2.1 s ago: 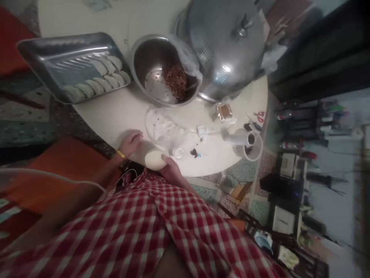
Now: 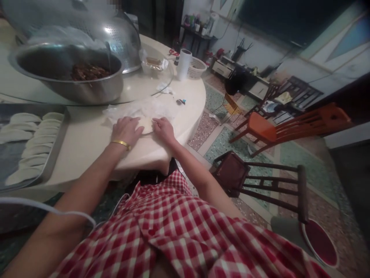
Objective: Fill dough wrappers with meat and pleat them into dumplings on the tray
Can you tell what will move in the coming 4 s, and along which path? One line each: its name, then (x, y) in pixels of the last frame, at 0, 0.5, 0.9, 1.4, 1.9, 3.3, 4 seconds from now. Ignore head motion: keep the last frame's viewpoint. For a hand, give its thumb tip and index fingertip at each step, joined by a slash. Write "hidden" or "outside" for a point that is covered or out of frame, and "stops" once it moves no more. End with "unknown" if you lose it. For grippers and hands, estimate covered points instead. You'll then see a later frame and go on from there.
thin clear plastic bag: (139, 113) (139, 113) (139, 113) (139, 113) (139, 113) (133, 117) (141, 126)
left hand: (142, 127)/(141, 121) (133, 138)/(135, 142) (143, 141)/(143, 143) (140, 130)/(138, 128) (141, 127)/(142, 124) (110, 100)/(119, 101) (82, 92)/(102, 88)
right hand: (153, 122)/(150, 121) (156, 122)/(154, 122) (150, 123)/(148, 123) (150, 125)/(149, 126) (151, 126)/(147, 126) (136, 117)/(137, 124) (113, 72)/(112, 77)

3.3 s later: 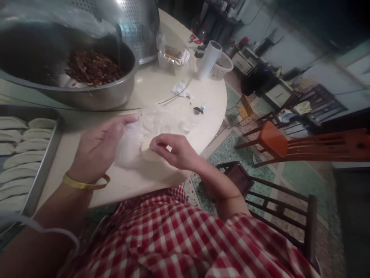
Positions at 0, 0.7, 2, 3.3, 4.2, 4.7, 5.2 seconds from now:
round dough wrapper: hidden (107, 118) (93, 119) (103, 122) (105, 122) (109, 123) (106, 123)
metal spoon: (120, 53) (120, 53) (115, 67) (77, 69) (84, 77) (102, 99) (148, 136)
thin clear plastic bag: (145, 133) (153, 143) stops
left hand: (119, 122)/(129, 118) (80, 106)/(108, 99) (67, 113)/(94, 102) (67, 113)/(98, 99) (79, 114)/(103, 102) (84, 114)/(109, 107) (78, 110)/(112, 104)
right hand: (151, 146)/(150, 152) (125, 77)/(123, 82) (108, 49)/(113, 58) outside/(97, 44) (119, 54)/(112, 68) (126, 95)/(117, 107) (156, 154)/(157, 154)

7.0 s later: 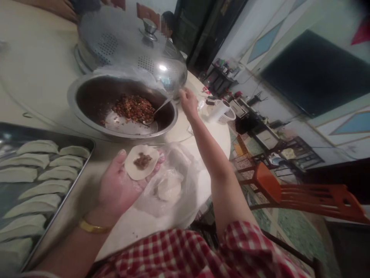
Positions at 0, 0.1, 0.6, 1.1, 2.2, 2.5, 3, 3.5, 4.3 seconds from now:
round dough wrapper: (142, 162) (141, 162) (158, 173) (178, 194) (172, 189) (176, 191) (180, 191) (184, 201) (175, 186)
left hand: (125, 154)/(148, 148) (125, 153)/(148, 147) (146, 161)/(161, 155) (166, 179)/(179, 168) (155, 177)/(173, 165) (158, 175)/(177, 164) (166, 174)/(176, 166) (171, 178)/(194, 176) (153, 171)/(179, 164)

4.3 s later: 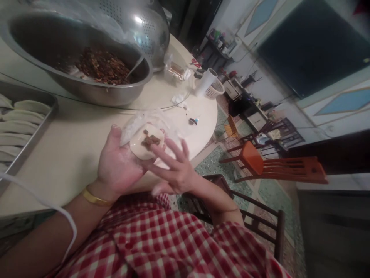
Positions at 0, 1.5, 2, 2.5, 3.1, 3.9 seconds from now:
round dough wrapper: (147, 142) (147, 143) (157, 158) stops
left hand: (120, 124)/(152, 122) (119, 125)/(150, 123) (140, 133)/(154, 131) (136, 132)/(155, 131) (138, 131)/(157, 133) (142, 137)/(159, 134)
right hand: (150, 187)/(146, 157) (159, 185)/(154, 160) (165, 157)/(160, 140) (169, 160)/(165, 145) (172, 162)/(169, 148) (172, 166)/(167, 163)

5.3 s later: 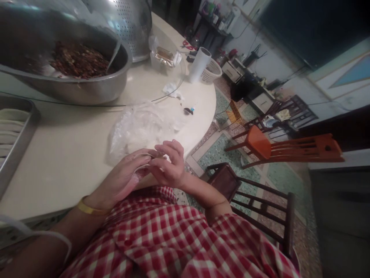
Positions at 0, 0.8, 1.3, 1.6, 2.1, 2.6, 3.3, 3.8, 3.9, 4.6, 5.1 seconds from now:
round dough wrapper: (147, 161) (148, 163) (147, 161) (148, 161) (145, 160) (142, 159) (138, 159) (136, 158) (136, 156) (133, 157) (129, 160)
left hand: (155, 158)/(158, 155) (155, 156)/(160, 156) (151, 154)/(158, 147) (148, 156)/(153, 146) (138, 158)/(138, 159) (136, 157)/(138, 157) (133, 160)/(132, 159) (131, 156)/(130, 159) (130, 156)/(130, 158) (118, 158)/(124, 154) (118, 162)/(123, 163)
right hand: (146, 166)/(146, 163) (153, 161)/(152, 155) (145, 161)/(145, 154) (146, 161)/(147, 158) (149, 160)/(147, 155) (148, 160)/(141, 153) (140, 163)/(132, 159) (137, 160)/(134, 158) (137, 157)/(135, 155) (138, 158)/(133, 154) (135, 162)/(132, 159)

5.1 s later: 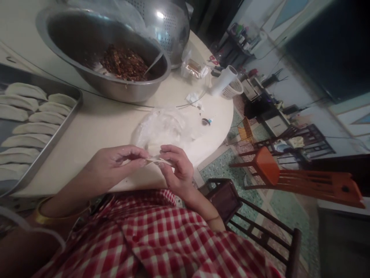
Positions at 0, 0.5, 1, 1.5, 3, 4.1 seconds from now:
right hand: (161, 164)/(159, 160) (157, 161)/(153, 156) (151, 165)/(147, 162) (147, 163)/(148, 160) (161, 149)/(143, 150) (165, 150)/(146, 148)

